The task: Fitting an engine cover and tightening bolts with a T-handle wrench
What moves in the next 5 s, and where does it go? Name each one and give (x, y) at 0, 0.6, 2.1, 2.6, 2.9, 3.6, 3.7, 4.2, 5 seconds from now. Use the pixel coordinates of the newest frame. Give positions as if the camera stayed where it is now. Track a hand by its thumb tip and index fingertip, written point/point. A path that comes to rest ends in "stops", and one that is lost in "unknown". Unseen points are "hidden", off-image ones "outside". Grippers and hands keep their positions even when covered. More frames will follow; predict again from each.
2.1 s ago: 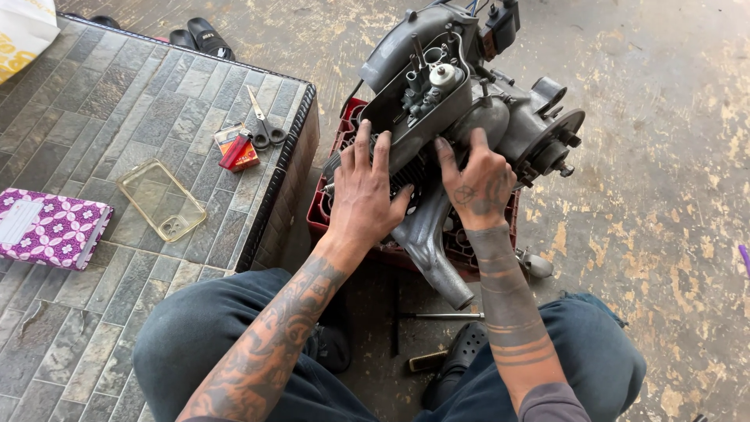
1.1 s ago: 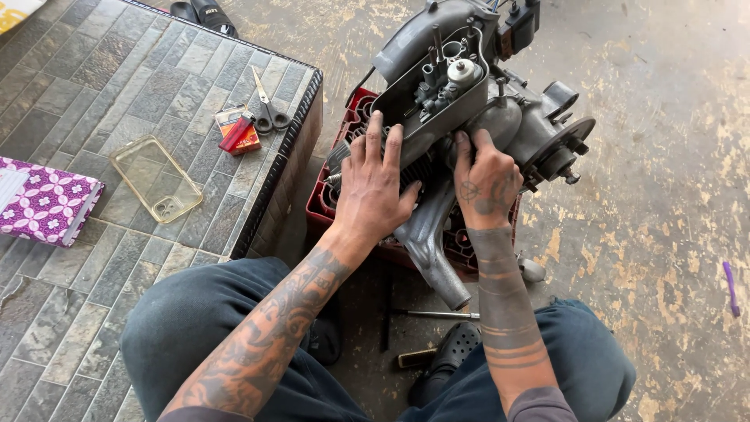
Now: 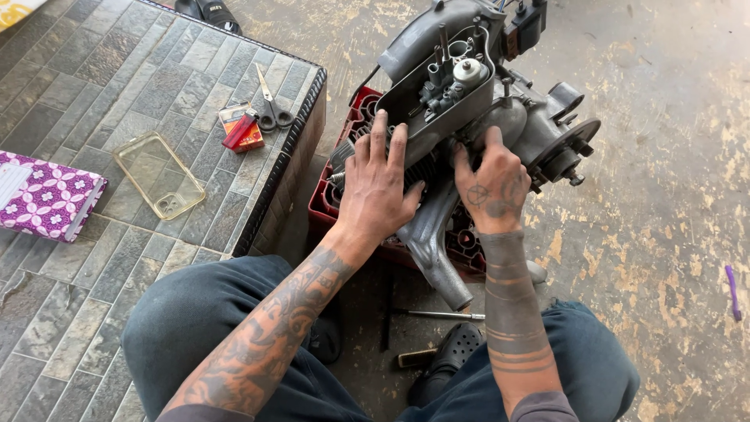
right hand: (458, 144)/(476, 149) (472, 138)/(470, 155) (454, 143)/(472, 138) (461, 138)/(477, 141) (453, 136)/(477, 136) (458, 138)/(475, 142) (459, 138)/(476, 141) (456, 140)/(475, 139) (596, 271)/(604, 271)

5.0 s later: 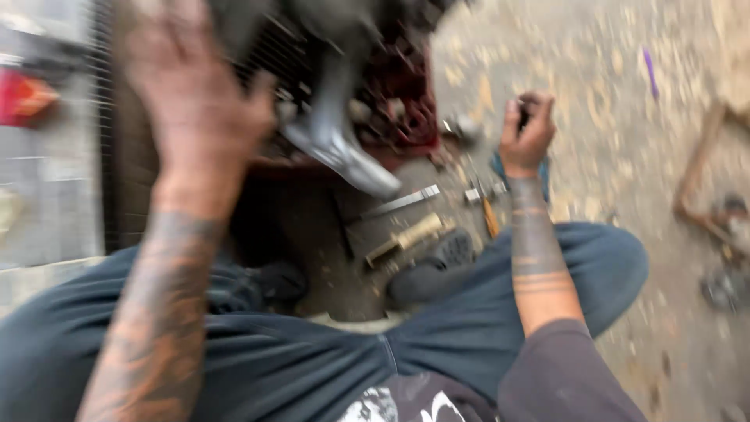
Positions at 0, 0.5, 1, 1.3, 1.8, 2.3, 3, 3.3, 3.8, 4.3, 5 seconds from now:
small metal nut: hidden hidden (441, 220) (458, 192) (450, 126) (365, 75) hidden hidden hidden hidden hidden
right hand: (515, 103)/(523, 100) (454, 227)/(450, 218) (442, 231)/(441, 223) (457, 194)/(456, 188) (453, 132)/(456, 123) (367, 80)/(362, 65) (348, 40)/(351, 34) (344, 45)/(348, 43) (344, 47)/(350, 40) (344, 37)/(352, 14) (343, 42)/(356, 47)

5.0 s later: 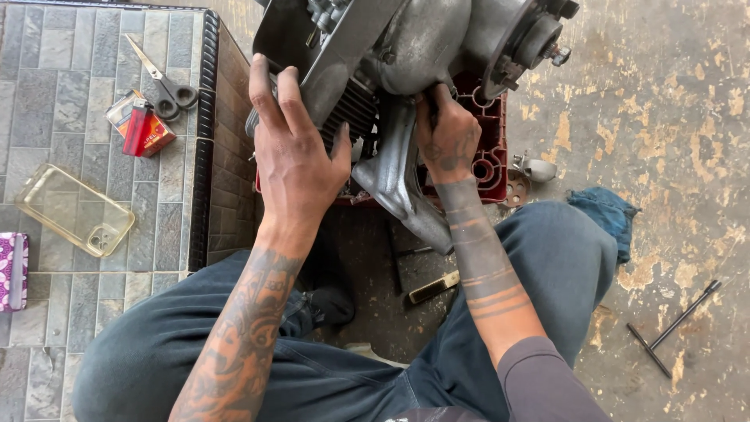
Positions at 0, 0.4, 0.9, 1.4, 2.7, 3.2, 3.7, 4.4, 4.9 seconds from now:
chrome T-handle socket wrench with black handle: (416, 251) (416, 251) (416, 251) (416, 251) (416, 251) (416, 251) (416, 251) (416, 251) (507, 248)
right hand: (421, 97)/(434, 102) (418, 100)/(434, 99) (425, 98)/(438, 78) (446, 103)/(454, 109) outside (561, 368)/(569, 369) (560, 345)/(576, 341) (504, 216)/(505, 206) (617, 234)/(621, 227)

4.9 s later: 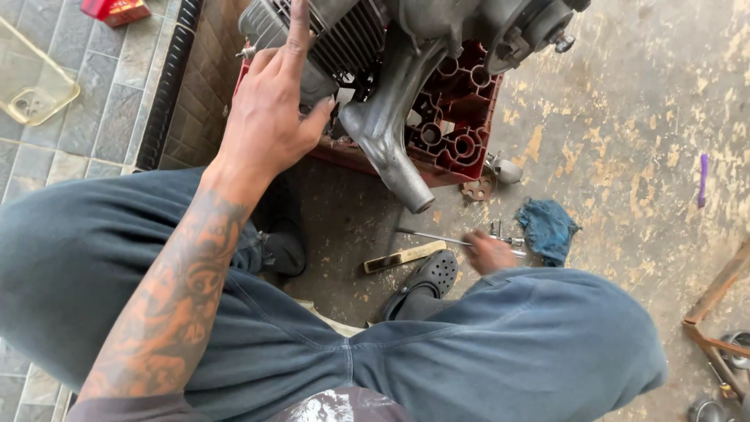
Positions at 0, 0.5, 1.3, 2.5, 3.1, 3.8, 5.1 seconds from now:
chrome T-handle socket wrench with black handle: (455, 240) (745, 277) (569, 213) (495, 97) (493, 106) (495, 125) (491, 112)
left hand: (329, 104)/(293, 4) (347, 139)/(311, 30) (511, 238)/(535, 234) (479, 62)/(484, 42) (458, 41)/(473, 25) (466, 42)/(468, 49) (467, 46)/(469, 47)
right hand: (554, 242)/(559, 237) outside (687, 308)/(631, 294) (615, 197)/(611, 176) (573, 229)/(581, 194) (629, 229)/(652, 203) (581, 228)/(612, 205)

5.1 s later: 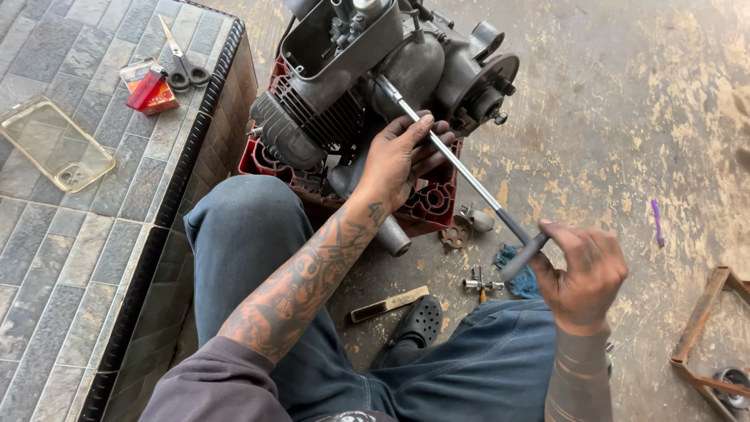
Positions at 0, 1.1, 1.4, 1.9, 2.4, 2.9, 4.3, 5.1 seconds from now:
chrome T-handle socket wrench with black handle: (459, 168) (465, 166) (467, 166) (464, 164) (463, 162) (461, 165) (486, 155) (469, 169)
left hand: (428, 119)/(431, 119) (431, 124)/(428, 128) (431, 124)/(428, 128) (434, 120)/(427, 124) (432, 119)/(425, 125) (430, 119)/(425, 127) (447, 128)/(454, 120) (425, 124)/(443, 119)
right hand: (526, 245)/(546, 226) (528, 249)/(543, 231) (539, 239)/(549, 237) (556, 234)/(568, 237) (520, 253)/(553, 228) (542, 237)/(536, 246) (577, 219)/(586, 216) (557, 264)/(575, 259)

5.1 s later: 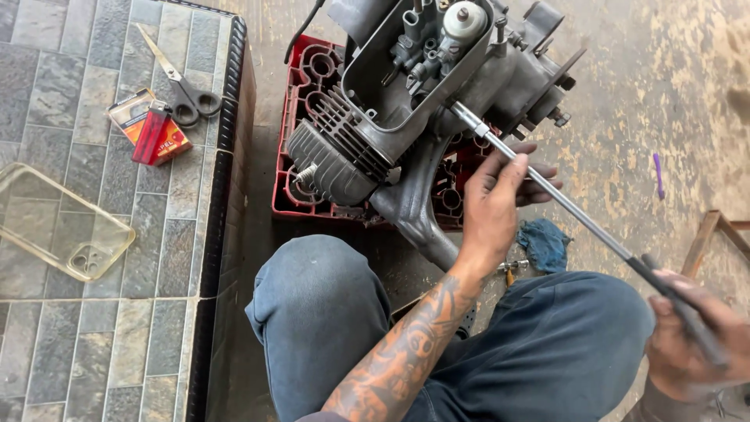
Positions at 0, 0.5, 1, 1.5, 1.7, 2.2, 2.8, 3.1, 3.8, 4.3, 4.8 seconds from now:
chrome T-handle socket wrench with black handle: (560, 197) (569, 196) (565, 201) (568, 202) (560, 204) (563, 202) (608, 222) (587, 216) (539, 209) (492, 260) (474, 252)
left hand: (521, 158)/(537, 147) (567, 193)/(571, 184) (561, 193)/(566, 183) (564, 193)/(564, 188) (557, 192)/(559, 186) (558, 194)/(555, 197) (611, 229)/(616, 216) (604, 230)/(597, 231) (555, 206)/(560, 217) (504, 259)/(509, 268) (483, 250)/(487, 261)
right hand: (662, 294)/(678, 284) (711, 298)/(698, 310) (701, 299)/(676, 282) (639, 292)/(655, 289) (634, 310)/(681, 283) (688, 289)/(656, 293) (704, 326)/(691, 317) (693, 295)/(681, 288) unknown

